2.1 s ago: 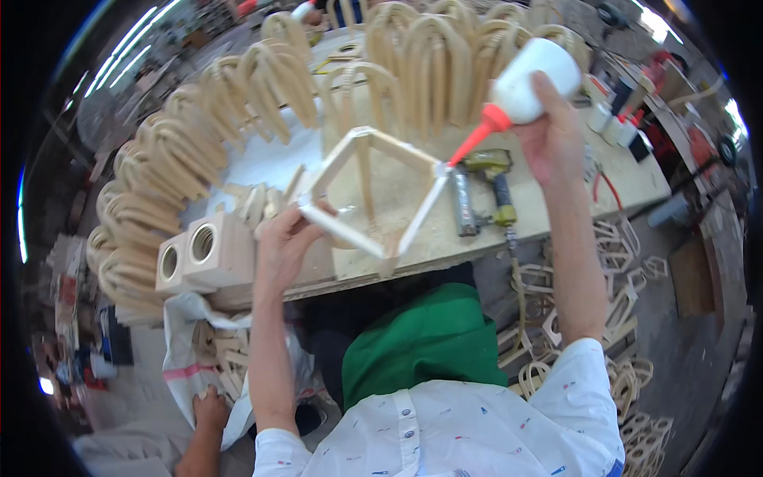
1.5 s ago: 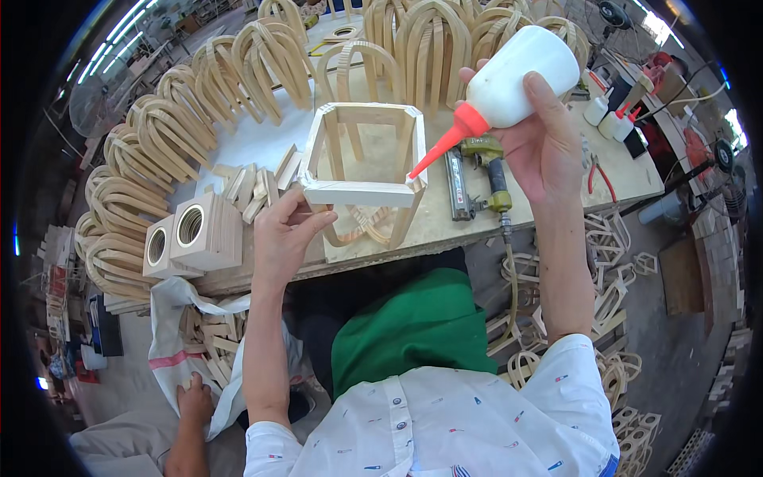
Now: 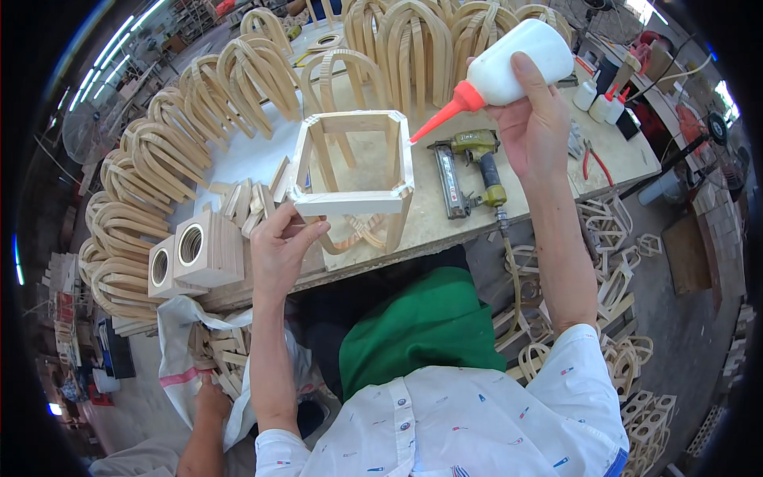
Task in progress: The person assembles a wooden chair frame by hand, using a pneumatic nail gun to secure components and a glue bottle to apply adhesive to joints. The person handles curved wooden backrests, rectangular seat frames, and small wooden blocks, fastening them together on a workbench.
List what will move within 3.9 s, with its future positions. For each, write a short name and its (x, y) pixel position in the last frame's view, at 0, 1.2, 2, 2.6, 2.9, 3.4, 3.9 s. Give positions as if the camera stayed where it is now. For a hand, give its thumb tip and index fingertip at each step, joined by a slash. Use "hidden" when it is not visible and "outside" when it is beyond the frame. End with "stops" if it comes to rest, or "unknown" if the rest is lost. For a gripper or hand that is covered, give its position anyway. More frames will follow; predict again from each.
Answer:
white glue bottle with red nozzle: (515, 67) (553, 82) (531, 169) stops
square wooden plate with round hole: (191, 244) (191, 244) (191, 244) (191, 244) (188, 252) (191, 244) (320, 107)
left hand: (323, 225)/(317, 205) (336, 228)/(329, 207) (340, 233)/(325, 222) (312, 236)/(302, 216) (216, 228)/(206, 222) (206, 228)/(203, 223) (323, 154)/(333, 131)
right hand: (522, 57)/(508, 44) (572, 78)/(546, 56) (532, 171)/(537, 159) (403, 185)/(396, 175) (404, 179)/(398, 175) (394, 171)/(390, 171) (389, 169)/(389, 170)

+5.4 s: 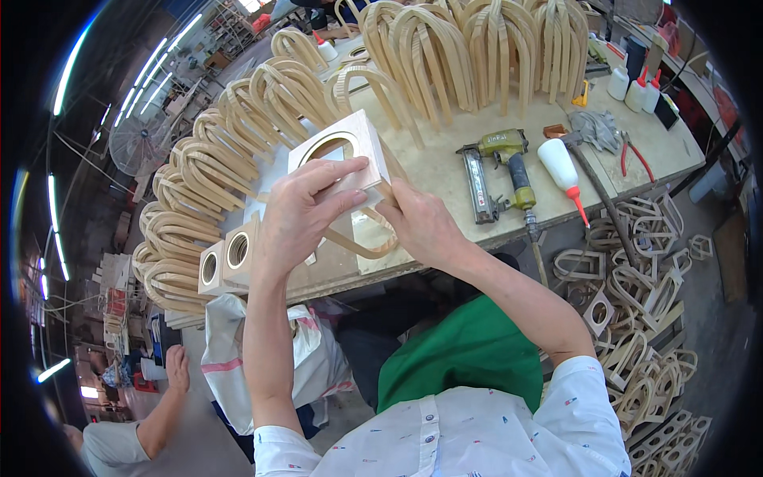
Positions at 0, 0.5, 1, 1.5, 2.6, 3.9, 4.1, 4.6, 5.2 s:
wooden arched frame with square rim: (358, 209) (359, 208) (359, 209) (371, 209) (366, 220) (367, 210) (370, 209) (369, 214) (369, 226)
square wooden plate with round hole: (334, 155) (330, 157) (333, 159) (337, 155) (324, 162) (328, 170) (330, 168) (321, 171) (302, 176)
green pneumatic nail gun: (503, 167) (503, 167) (503, 167) (506, 166) (422, 136) (420, 131) (425, 127) (305, 172) (281, 192)
left hand: (357, 198)/(359, 164) (361, 198)/(362, 165) (363, 198)/(364, 168) (372, 198)/(373, 167) (382, 188)/(375, 162) (350, 211)/(310, 172) (342, 211)/(323, 174) (343, 211)/(327, 175) (346, 212)/(329, 179)
right hand: (381, 207)/(392, 200) (381, 204)/(396, 200) (382, 208)/(399, 203) (514, 168)/(532, 162) (421, 144)/(447, 134) (446, 140)/(471, 131) (448, 132)/(475, 127) (328, 180)/(363, 164) (297, 204)/(331, 179)

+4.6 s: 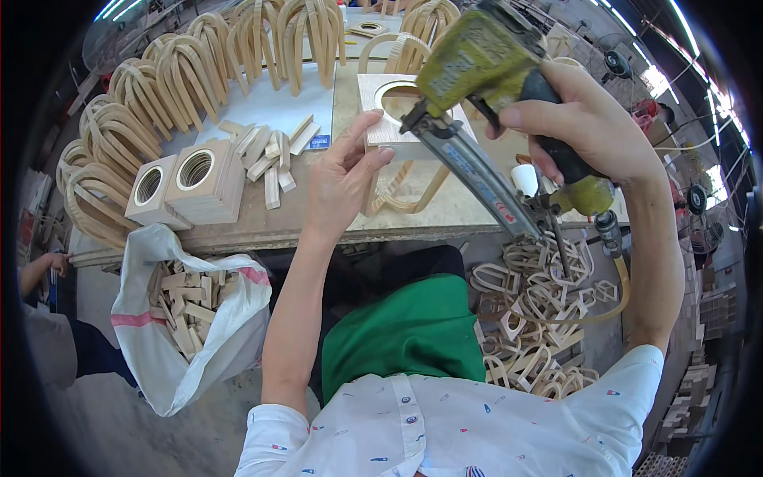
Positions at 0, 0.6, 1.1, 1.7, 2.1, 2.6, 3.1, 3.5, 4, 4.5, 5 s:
wooden arched frame with square rim: (408, 165) (406, 175) (409, 165) (428, 168) (431, 167) (432, 171) (430, 175) (409, 156) (426, 164) (429, 172) (429, 174)
square wooden plate with round hole: (403, 104) (382, 98) (397, 104) (445, 118) (441, 113) (428, 108) (420, 107) (415, 109) (427, 113) (417, 111) (415, 111)
green pneumatic nail gun: (495, 98) (464, 97) (483, 104) (563, 145) (551, 119) (494, 94) (490, 95) (510, 100) (555, 120) (487, 89) (476, 92)
left hand: (385, 152)/(377, 113) (390, 154)/(379, 117) (413, 168)/(369, 114) (421, 134)/(401, 96) (425, 141)/(394, 102) (424, 150)/(391, 109) (424, 153)/(391, 112) (416, 179)/(354, 132) (413, 147)/(380, 109) (422, 156)/(381, 113) (424, 158)/(382, 112)
right hand: (509, 116)/(507, 119) (471, 116)/(477, 115) (503, 130)/(504, 130) (582, 161)/(573, 155) (568, 134)/(560, 132) (511, 109)/(508, 108) (510, 107)/(509, 108) (528, 118)/(523, 116) (573, 137)/(564, 129) (512, 108)/(512, 109) (499, 110)/(495, 97)

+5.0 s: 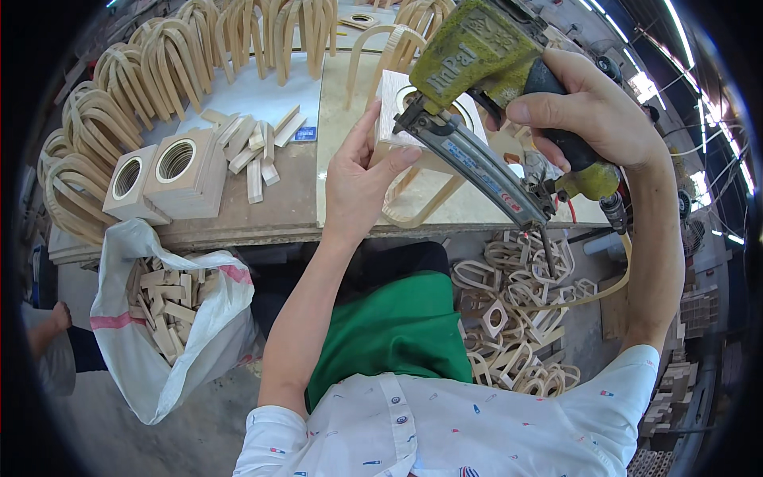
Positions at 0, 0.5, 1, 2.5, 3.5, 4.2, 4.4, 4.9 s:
wooden arched frame with square rim: (423, 171) (417, 164) (337, 189) (507, 358) (563, 402) hidden hidden hidden
square wooden plate with round hole: (411, 105) (422, 112) (296, 138) (535, 343) (565, 419) hidden hidden hidden
green pneumatic nail gun: (491, 89) (570, 110) (464, 152) (460, 158) stops
left hand: (420, 154)/(376, 104) (396, 151)/(361, 107) (239, 189)/(258, 171) (374, 271)/(374, 270) (381, 276)/(375, 281) (412, 332)/(420, 314) (423, 344)/(443, 321) (415, 357)/(452, 333)
right hand: (510, 110)/(502, 96) (581, 118)/(577, 121) (463, 171)/(467, 154) (500, 370)/(498, 370) (572, 386)/(569, 385) (430, 322)/(432, 310) (440, 320)/(435, 310) (454, 334)/(449, 334)

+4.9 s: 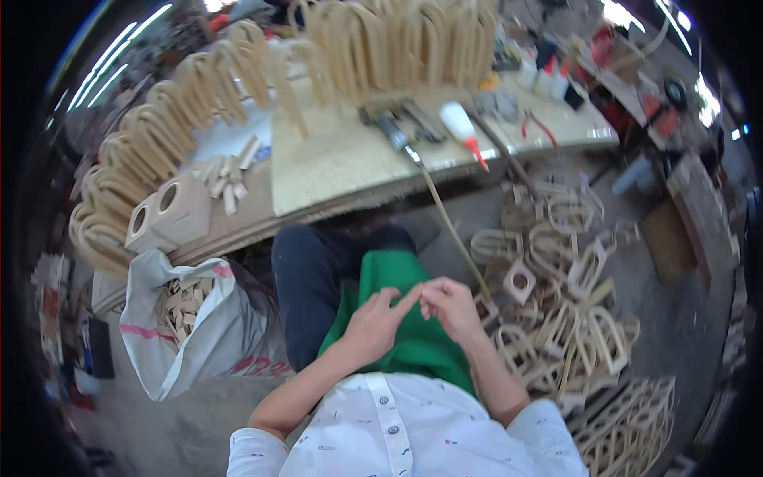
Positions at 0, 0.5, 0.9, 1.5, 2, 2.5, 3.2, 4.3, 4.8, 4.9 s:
left hand: (390, 323)/(417, 287) (418, 322)/(437, 282) (400, 310)/(404, 261) (379, 275)/(393, 208) (395, 240)/(422, 192) (368, 224)/(360, 174) (244, 190)/(262, 185) (277, 187)/(296, 175) (253, 226)/(255, 230) (261, 202)/(264, 196)
right hand: (427, 289)/(422, 291) (446, 284)/(444, 288) (414, 272)/(412, 277) (472, 278)/(467, 271) (426, 200)/(420, 202) (365, 173)/(364, 179) (301, 214)/(302, 213) (301, 181)/(304, 182) (287, 264)/(284, 261) (296, 263)/(290, 259)

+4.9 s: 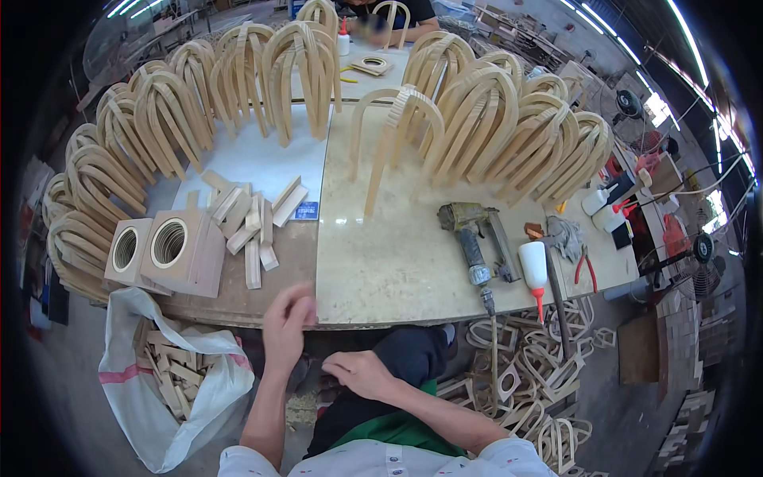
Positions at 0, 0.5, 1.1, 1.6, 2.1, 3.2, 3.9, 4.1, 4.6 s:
crossed wooden arch piece: (395, 141) (392, 137) (388, 165) stops
bunch of small wooden blocks: (288, 202) (288, 202) (288, 202) (299, 196) (327, 195) (382, 304) (376, 298) (362, 300) (359, 299)
left hand: (306, 299)/(309, 290) (378, 210)/(361, 188) (327, 228)/(319, 211) (291, 204)/(282, 200) (321, 215)/(309, 209) (369, 325)/(359, 312) (360, 320)/(352, 306) (266, 234)/(258, 224) (261, 226)/(248, 205)
right hand: (331, 370)/(324, 363) (375, 363)/(374, 356) (375, 362)/(374, 356) (373, 360)/(373, 355) (390, 327)/(385, 320) (389, 304)/(383, 292) (374, 302)/(371, 289) (369, 299)/(368, 280) (365, 300)/(364, 282)

